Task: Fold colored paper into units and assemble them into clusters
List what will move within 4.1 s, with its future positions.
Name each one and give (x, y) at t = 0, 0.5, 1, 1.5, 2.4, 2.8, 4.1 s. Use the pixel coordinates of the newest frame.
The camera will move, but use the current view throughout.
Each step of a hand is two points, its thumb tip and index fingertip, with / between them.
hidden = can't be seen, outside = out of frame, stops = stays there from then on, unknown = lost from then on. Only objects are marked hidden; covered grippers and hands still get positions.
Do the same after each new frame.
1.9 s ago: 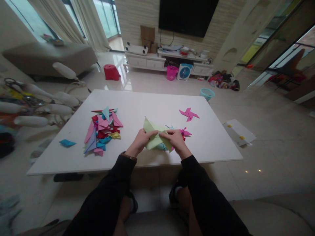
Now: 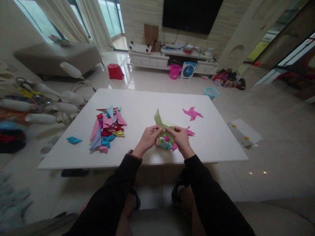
light green paper pinwheel: (163, 127) (163, 126) (161, 127) (161, 130) (158, 130) (159, 131) (160, 129)
left hand: (164, 129)/(163, 133) (163, 131)/(162, 131) (163, 129)/(162, 133) (153, 124)/(152, 127) (163, 137)/(162, 129) (163, 136)/(162, 127) (164, 134)/(162, 130)

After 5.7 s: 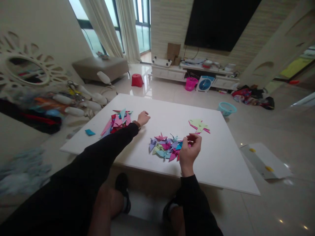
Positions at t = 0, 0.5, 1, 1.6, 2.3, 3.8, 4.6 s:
pink paper airplane: (128, 119) hidden hidden (161, 128) (151, 133) (155, 139) (156, 140)
right hand: (186, 138)/(190, 135) (181, 136)/(183, 134) (182, 136)/(183, 135) (165, 135)/(165, 135) (157, 134)/(158, 136) (163, 136)/(165, 137) (164, 137)/(166, 136)

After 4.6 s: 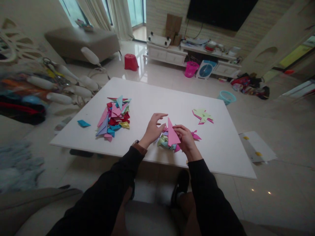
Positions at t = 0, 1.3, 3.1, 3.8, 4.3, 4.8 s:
pink paper airplane: (172, 134) (183, 121) (164, 111) stops
pink paper airplane: (116, 111) (116, 111) (116, 111) (116, 111) (117, 111) (138, 116)
left hand: (165, 124)/(167, 118) (168, 126)/(168, 126) (157, 107)/(156, 107) (142, 110)/(140, 106) (119, 114)/(118, 114) unknown
right hand: (173, 129)/(175, 128) (183, 123)/(185, 126) (190, 122)/(191, 123) (189, 123)/(190, 123) (190, 123)/(191, 124) (186, 124)/(187, 125)

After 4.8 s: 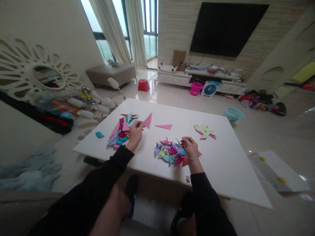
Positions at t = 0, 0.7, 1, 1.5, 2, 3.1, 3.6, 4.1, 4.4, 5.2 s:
pink paper airplane: (142, 130) (177, 140) (172, 149) (174, 149) (173, 142) (169, 151) (167, 149) (170, 150) (174, 143) (179, 142)
right hand: (182, 138)/(183, 139) (182, 135)/(182, 135) (173, 141)/(173, 142) (174, 141)/(173, 140) (173, 141)/(176, 140) (173, 143)/(176, 141) (171, 141)/(172, 144) (173, 143)/(176, 142) (177, 140)/(179, 141) (186, 139)/(188, 141)

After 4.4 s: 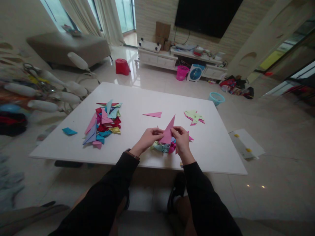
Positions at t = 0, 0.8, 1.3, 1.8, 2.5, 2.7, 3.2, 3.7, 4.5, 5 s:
pink paper airplane: (168, 132) (172, 130) (171, 129) (164, 128) (161, 128) (172, 125) (167, 126) (165, 121) (156, 114) (155, 114)
lavender paper airplane: (91, 135) (91, 135) (91, 135) (91, 135) (91, 135) (91, 135) (91, 135) (91, 135) (91, 135) (108, 132)
left hand: (166, 135)/(165, 133) (160, 133)/(160, 133) (164, 133)/(161, 138) (157, 130)/(156, 136) (154, 125)/(151, 131) (159, 129)/(157, 130) (155, 129)/(153, 133) (152, 118)/(150, 119) (151, 115)/(148, 112) (110, 123)/(106, 121)
right hand: (170, 129)/(172, 129) (180, 127)/(182, 128) (177, 126)/(179, 128) (179, 126)/(179, 127) (168, 131)/(166, 130) (167, 128)/(168, 130) (171, 125)/(172, 128) (175, 124)/(173, 128) (176, 121)/(170, 128) (174, 121)/(168, 129)

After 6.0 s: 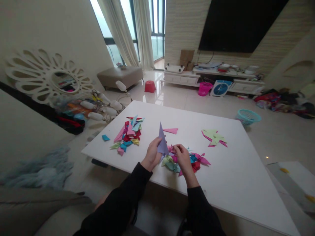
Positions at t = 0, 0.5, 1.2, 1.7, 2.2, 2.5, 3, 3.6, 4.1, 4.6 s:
lavender paper airplane: (162, 142) (169, 144) (176, 141) (177, 140) (179, 140) (179, 141) (181, 142) stops
left hand: (162, 137)/(163, 136) (165, 139)/(164, 139) (164, 136)/(165, 138) (165, 137)/(166, 140) (166, 137)/(165, 141) (166, 137)/(165, 141) (167, 138)/(167, 141) (167, 139)/(166, 141) (168, 139)/(166, 142) (169, 141)/(167, 143)
right hand: (174, 146)/(172, 149) (173, 148)/(174, 150) (182, 146)/(184, 148) (190, 146)/(189, 147) (196, 145)/(192, 146) (191, 147)/(194, 145) (187, 146)/(189, 147) (190, 146)/(192, 147) stops

